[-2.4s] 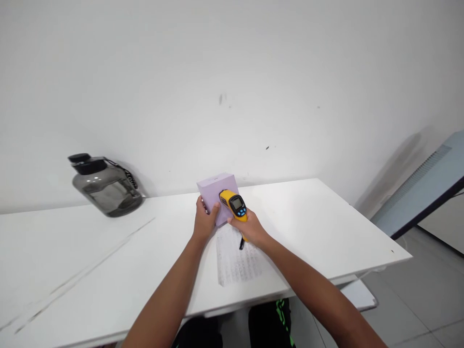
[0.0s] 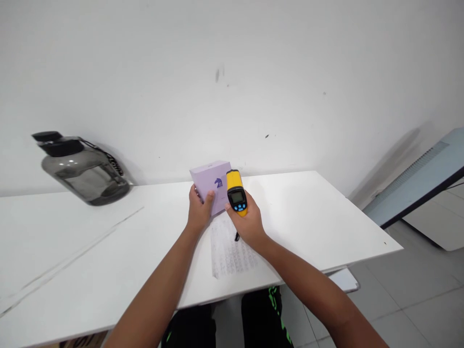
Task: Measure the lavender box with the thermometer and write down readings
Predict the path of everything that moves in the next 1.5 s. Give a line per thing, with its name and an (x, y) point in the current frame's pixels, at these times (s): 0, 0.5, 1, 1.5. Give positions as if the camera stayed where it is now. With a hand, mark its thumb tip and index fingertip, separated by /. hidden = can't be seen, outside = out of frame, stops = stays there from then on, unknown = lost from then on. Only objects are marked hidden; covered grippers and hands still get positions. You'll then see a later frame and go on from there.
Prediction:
yellow infrared thermometer: (236, 193) (235, 194) (237, 193) (259, 180)
left hand: (212, 190)/(201, 182) (213, 190)/(201, 182) (216, 192)/(203, 182) (223, 197)/(201, 181)
right hand: (227, 205)/(231, 194) (226, 206)/(231, 194) (226, 205)/(231, 195) (249, 187)/(251, 189)

